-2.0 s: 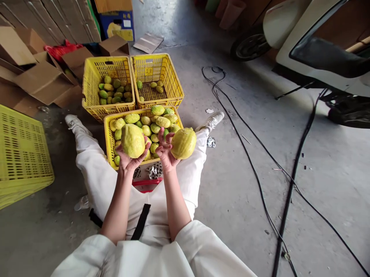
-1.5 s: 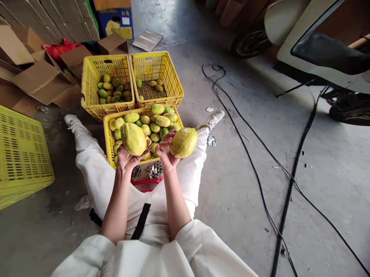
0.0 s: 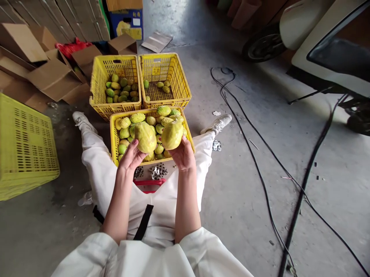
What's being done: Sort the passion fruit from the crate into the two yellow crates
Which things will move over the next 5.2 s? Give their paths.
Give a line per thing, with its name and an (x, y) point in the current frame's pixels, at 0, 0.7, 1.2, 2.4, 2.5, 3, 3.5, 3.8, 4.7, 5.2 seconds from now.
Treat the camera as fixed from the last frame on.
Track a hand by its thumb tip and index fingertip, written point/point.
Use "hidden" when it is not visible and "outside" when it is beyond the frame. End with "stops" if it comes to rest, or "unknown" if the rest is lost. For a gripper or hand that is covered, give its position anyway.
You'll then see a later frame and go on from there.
large yellow passion fruit: (145, 137) (146, 135) (147, 137) (145, 137) (145, 137) (143, 140) (137, 138) (136, 137) (141, 141) (140, 147)
yellow passion fruit: (172, 135) (170, 135) (166, 138) (162, 139) (162, 140) (160, 143) (168, 136) (177, 137) (167, 139) (168, 148)
left hand: (139, 136)/(141, 127) (139, 133)/(143, 127) (139, 135)/(144, 128) (140, 137)/(141, 135) (140, 136)/(141, 136) (141, 137)/(142, 134) (127, 136)/(135, 133) (128, 135)/(137, 131) (141, 139)/(137, 135) (143, 143)/(136, 140)
right hand: (182, 134)/(176, 130) (181, 132)/(175, 126) (175, 136)/(173, 132) (171, 138)/(170, 136) (171, 139)/(170, 137) (166, 141)/(163, 141) (175, 135)/(167, 134) (184, 138)/(175, 132) (167, 140)/(175, 133) (164, 152)/(171, 139)

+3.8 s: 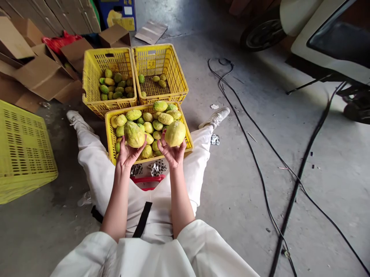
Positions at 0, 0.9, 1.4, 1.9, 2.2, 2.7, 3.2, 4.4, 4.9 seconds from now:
large yellow passion fruit: (134, 135) (139, 138) (138, 145) (135, 152) (137, 153) (109, 65) (123, 87) stops
yellow passion fruit: (175, 134) (165, 136) (167, 145) (161, 121) (157, 104) (151, 78) stops
yellow-green passion fruit: hidden hidden hidden hidden (178, 127) (178, 127) (178, 127) (181, 130) (186, 133)
left hand: (124, 134)/(134, 130) (138, 137)/(133, 134) (140, 141)/(133, 139) (131, 146)/(129, 148) (133, 148)/(132, 150) (58, 57)/(80, 63) (120, 120)/(119, 118) (174, 135)/(164, 132) (172, 140)/(164, 137)
right hand: (181, 135)/(173, 129) (164, 137)/(173, 130) (161, 150)/(168, 136) unknown

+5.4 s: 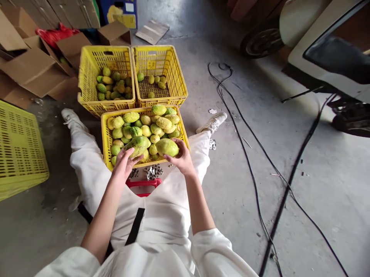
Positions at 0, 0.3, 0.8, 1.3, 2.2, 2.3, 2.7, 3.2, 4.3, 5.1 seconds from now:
green passion fruit: (136, 146) (129, 157) (135, 163) (140, 161) (142, 159) (144, 159) (143, 161) (143, 164) (135, 163) (129, 161)
yellow-green passion fruit: (167, 148) (158, 161) (157, 166) (159, 158) (160, 155) (161, 155) (161, 155) (163, 160) (168, 162) (172, 160)
left hand: (134, 148)/(133, 145) (125, 153)/(128, 150) (131, 160)/(132, 154) (135, 156)/(134, 159) (138, 159)/(135, 157) (139, 159)/(136, 157) (138, 160)/(140, 159) (140, 161)/(143, 161) (135, 161)/(132, 159) (136, 161)/(126, 155)
right hand: (164, 155)/(171, 142) (159, 167)/(165, 152) (165, 165)/(163, 158) (169, 157)/(170, 156) (167, 158)/(163, 153) (166, 157)/(162, 153) (169, 157)/(166, 150) (165, 163)/(168, 152) (174, 161)/(170, 154) (175, 162)/(176, 157)

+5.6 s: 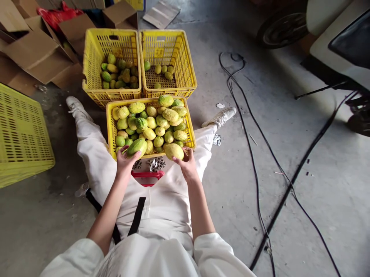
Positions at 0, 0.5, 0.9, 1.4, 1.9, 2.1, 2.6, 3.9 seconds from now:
yellow-green passion fruit: (174, 152) (172, 155) (172, 155) (168, 157) (169, 157) (171, 155) (166, 159) (168, 156)
left hand: (140, 150)/(128, 147) (142, 151)/(126, 145) (138, 150)/(125, 147) (139, 150)/(128, 148) (140, 150)/(129, 146) (140, 151)/(125, 146) (141, 151)/(128, 147) (140, 151)/(135, 150)
right hand: (173, 157)/(183, 151) (170, 158)/(177, 148) (171, 158)/(178, 150) (167, 161)/(174, 153) (170, 158)/(172, 152) (174, 160)/(174, 150) (165, 164)/(173, 155) (172, 158)/(173, 150)

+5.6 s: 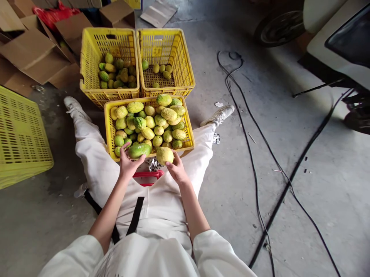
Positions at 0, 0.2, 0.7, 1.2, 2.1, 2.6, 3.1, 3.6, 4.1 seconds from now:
yellow-green passion fruit: (165, 155) (166, 156) (166, 155) (165, 156) (164, 157) (162, 159) (160, 161) (155, 158) (155, 160)
right hand: (166, 162)/(169, 152) (165, 162)/(170, 153) (166, 161)/(171, 152) (165, 161)/(171, 152) (163, 163)/(170, 154) (163, 157)/(162, 155) (161, 158)/(160, 158) (159, 161)/(160, 154) (158, 162)/(159, 156)

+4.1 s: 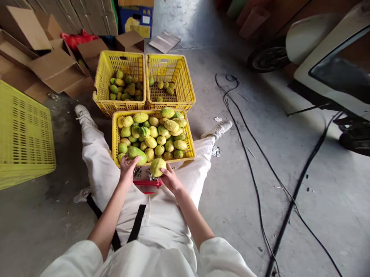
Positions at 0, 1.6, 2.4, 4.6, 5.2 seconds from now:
green passion fruit: (136, 155) (139, 158) (140, 156) (136, 162) (132, 129)
yellow-green passion fruit: (158, 167) (156, 169) (159, 166) (164, 121) hidden
left hand: (139, 155)/(133, 154) (143, 158)/(136, 154) (143, 157)/(134, 154) (135, 159)/(135, 160) (129, 122)/(132, 128)
right hand: (161, 169)/(162, 163) (157, 171)/(161, 165) (160, 170)/(164, 163) (167, 121)/(167, 122) (166, 159)/(166, 159)

